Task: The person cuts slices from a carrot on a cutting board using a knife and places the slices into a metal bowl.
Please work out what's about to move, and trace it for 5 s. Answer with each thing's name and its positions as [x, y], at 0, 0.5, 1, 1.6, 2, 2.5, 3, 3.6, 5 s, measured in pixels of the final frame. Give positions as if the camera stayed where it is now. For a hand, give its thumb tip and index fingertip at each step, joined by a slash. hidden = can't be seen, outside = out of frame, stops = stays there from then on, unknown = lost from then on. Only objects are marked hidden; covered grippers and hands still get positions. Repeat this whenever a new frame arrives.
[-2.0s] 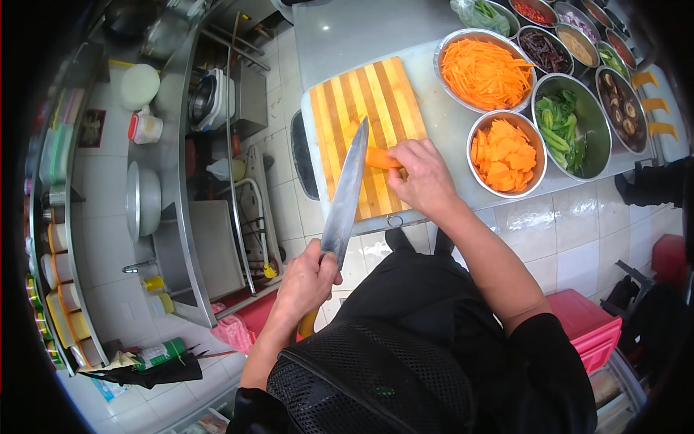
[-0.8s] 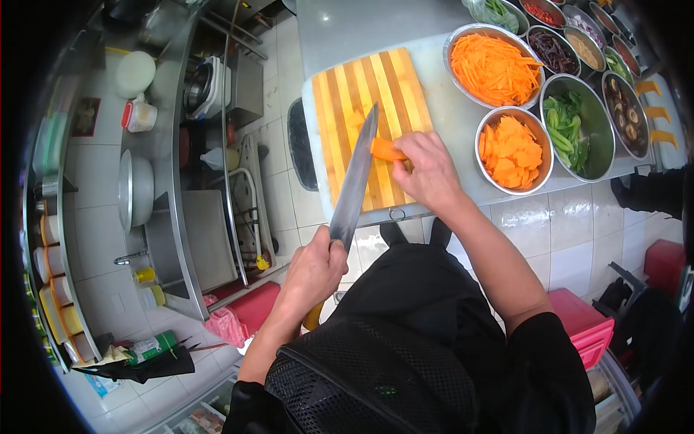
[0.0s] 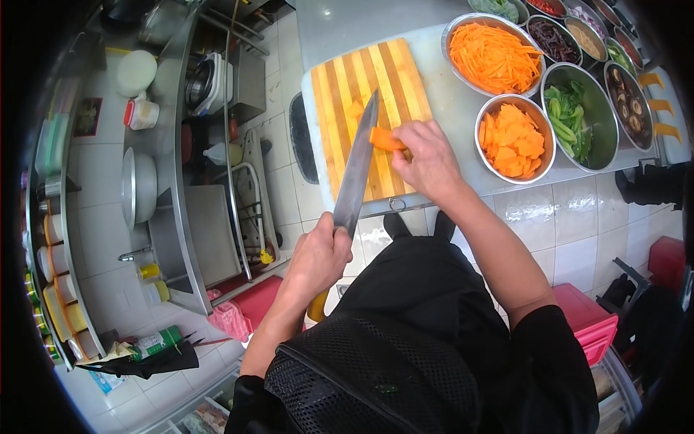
chef's knife with yellow handle: [350, 192] [357, 188] [359, 185] [364, 184] [364, 183] [343, 192] [347, 195] [349, 191] [351, 186]
left hand: [341, 229]/[335, 242] [347, 225]/[339, 235] [349, 221]/[340, 230] [359, 219]/[347, 225] [358, 219]/[347, 224] [334, 233]/[332, 245] [339, 229]/[340, 239] stops

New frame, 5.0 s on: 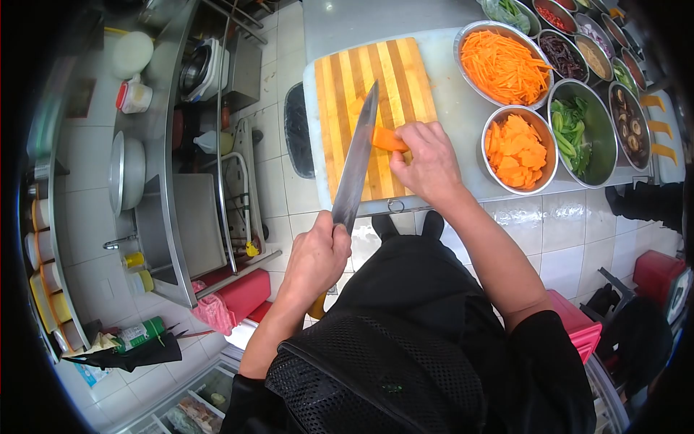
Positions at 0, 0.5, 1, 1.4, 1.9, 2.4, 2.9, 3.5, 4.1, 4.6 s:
chef's knife with yellow handle: [351, 184] [352, 183] [358, 175] [362, 173] [366, 171] [364, 173] [349, 176] [334, 179] [298, 180] [291, 195]
carrot chunk: [390, 140] [391, 140] [391, 140] [390, 139] [391, 141] [390, 141] [391, 141] hidden hidden [407, 133]
small carrot offcuts: [357, 106] [357, 106] [357, 106] [357, 106] [357, 106] [357, 106] hidden hidden [366, 111] [365, 154]
left hand: [339, 226]/[332, 237] [339, 223]/[332, 233] [346, 213]/[339, 224] [349, 210]/[340, 221] [355, 210]/[345, 218] [352, 212]/[341, 221] [336, 215]/[347, 217] [319, 215]/[327, 217] [287, 214]/[297, 214] [282, 224]/[290, 226]
right hand: [402, 152]/[400, 137] [403, 152]/[399, 138] [402, 152]/[399, 137] [403, 151]/[398, 139] [403, 151]/[399, 139] [403, 150]/[398, 139] [403, 151]/[399, 139] [347, 163]/[364, 136] [354, 121]/[359, 105] [347, 165]/[351, 146]

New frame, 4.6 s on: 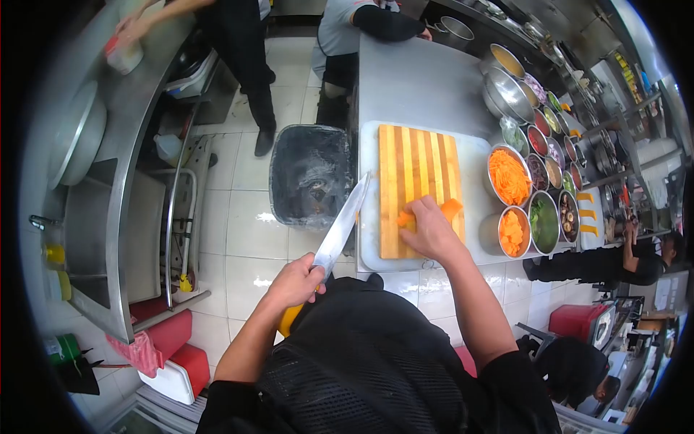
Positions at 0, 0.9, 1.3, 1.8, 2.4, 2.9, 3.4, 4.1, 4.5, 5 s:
chef's knife with yellow handle: [333, 242] [297, 244] [298, 249] [297, 255] [295, 255] [290, 247] [366, 233] [376, 249] [369, 251] [371, 251]
carrot chunk: [450, 209] [450, 209] [450, 209] [450, 209] [450, 209] [450, 209] [444, 201] [435, 200] stops
small carrot offcuts: [406, 219] [392, 214] [391, 213] [390, 235] hidden hidden hidden hidden hidden hidden
left hand: [320, 269]/[321, 272] [291, 274]/[293, 275] [293, 283]/[293, 286] [293, 284]/[293, 286] [288, 285]/[284, 282] [285, 283]/[282, 288] [348, 270]/[341, 270] [357, 288]/[348, 293] stops
right hand: [404, 226]/[409, 211] [403, 222]/[401, 208] [394, 219]/[397, 205] [389, 257]/[390, 234] [382, 249]/[379, 247] [402, 183]/[411, 159] [449, 211]/[450, 195] [443, 212]/[440, 195] [440, 215]/[438, 198] [439, 210]/[445, 188]

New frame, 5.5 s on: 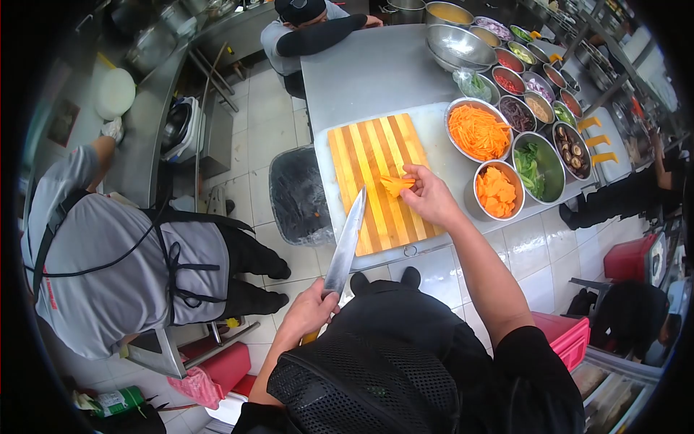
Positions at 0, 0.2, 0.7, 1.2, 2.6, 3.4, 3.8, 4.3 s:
chef's knife with yellow handle: [344, 254] [343, 253] [344, 253] [343, 252] [356, 239] [357, 237] [354, 234] [352, 233]
left hand: [337, 296]/[331, 298] [335, 296]/[332, 296] [335, 296]/[330, 296] [336, 289]/[332, 292] [344, 267]/[339, 275] [342, 266]/[333, 274] [343, 260]/[334, 268] [340, 259]/[332, 268]
right hand: [404, 193]/[407, 170] [402, 194]/[408, 169] [408, 196]/[392, 176] [400, 191]/[397, 170] [398, 190]/[396, 170] [395, 190]/[392, 170] [394, 188]/[389, 170] [392, 191]/[381, 174]

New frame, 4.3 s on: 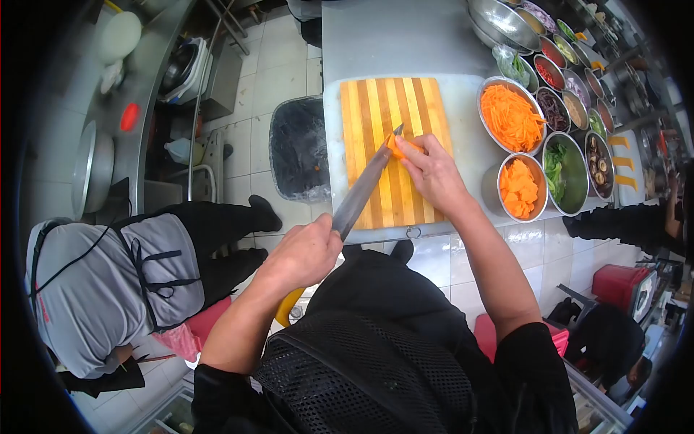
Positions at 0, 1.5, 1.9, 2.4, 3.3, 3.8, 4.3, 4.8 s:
chef's knife with yellow handle: [354, 204] [344, 204] [338, 217] [340, 228] [338, 225] [340, 223] [353, 217] [352, 218]
carrot chunk: [401, 148] [399, 145] [410, 139] [409, 139] [412, 168] [411, 157] stops
left hand: [335, 233]/[325, 240] [333, 223]/[340, 228] [321, 252]/[324, 257] [324, 259]/[325, 266] [321, 260]/[321, 265] [325, 259]/[322, 263] stops
right hand: [406, 162]/[397, 140] [406, 161]/[396, 137] [412, 149]/[415, 134] [415, 143]/[413, 132] [422, 178]/[437, 143] [414, 170]/[427, 135] [419, 166]/[424, 144] [415, 169]/[424, 148]

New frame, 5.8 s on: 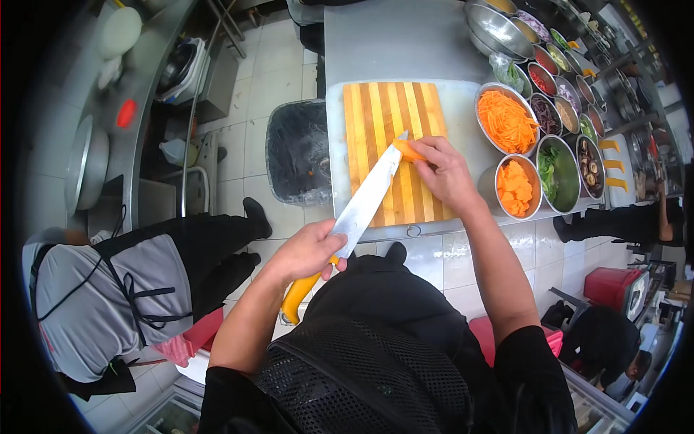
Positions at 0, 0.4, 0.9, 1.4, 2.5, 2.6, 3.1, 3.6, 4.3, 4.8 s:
chef's knife with yellow handle: [356, 215] [359, 214] [357, 215] [356, 213] [355, 215] [354, 214] [354, 214] [358, 208] [347, 207] [354, 196]
left hand: [343, 237]/[351, 243] [344, 239]/[345, 244] [341, 240]/[337, 250] [339, 240]/[334, 254] [337, 240]/[335, 251] [338, 241]/[336, 252] [338, 241]/[335, 253] [345, 228]/[346, 238] [327, 242]/[328, 250] [332, 235]/[337, 241]
right hand: [419, 161]/[411, 145] [418, 164]/[409, 145] [418, 164]/[407, 147] [418, 164]/[406, 147] [417, 163]/[406, 146] [417, 164]/[406, 147] [416, 164]/[406, 145] [417, 164]/[406, 146] [389, 144]/[406, 130] [394, 165]/[398, 154]

